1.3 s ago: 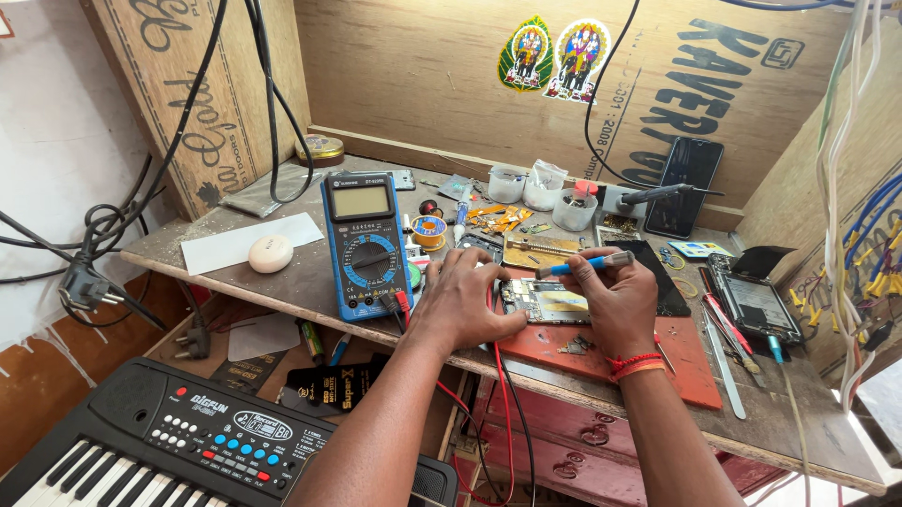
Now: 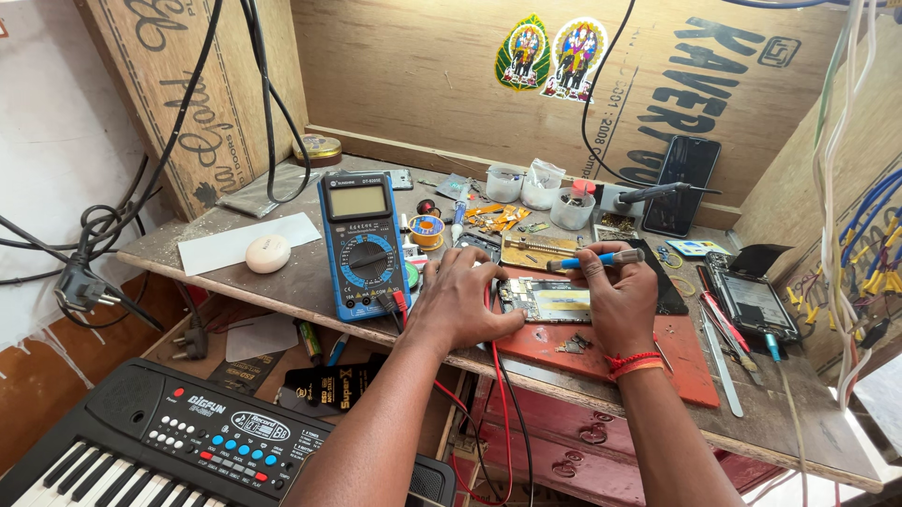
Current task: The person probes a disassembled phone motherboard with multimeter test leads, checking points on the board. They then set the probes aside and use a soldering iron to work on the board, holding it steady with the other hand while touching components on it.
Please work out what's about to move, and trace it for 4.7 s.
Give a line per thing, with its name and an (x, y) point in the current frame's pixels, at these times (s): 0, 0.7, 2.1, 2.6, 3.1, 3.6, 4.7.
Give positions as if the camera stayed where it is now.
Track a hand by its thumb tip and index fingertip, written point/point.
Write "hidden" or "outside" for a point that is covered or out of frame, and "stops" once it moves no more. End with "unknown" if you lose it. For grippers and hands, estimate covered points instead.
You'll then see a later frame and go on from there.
blue-handled precision knife: (592, 261) (588, 265) (588, 279) (598, 278) (586, 275) (596, 275) (579, 275)
right hand: (583, 253)/(582, 254) (568, 269)/(568, 262) (570, 277)/(575, 275) (578, 272)/(585, 268) (566, 275)/(570, 276) (577, 273)/(582, 274) (564, 275)/(567, 272)

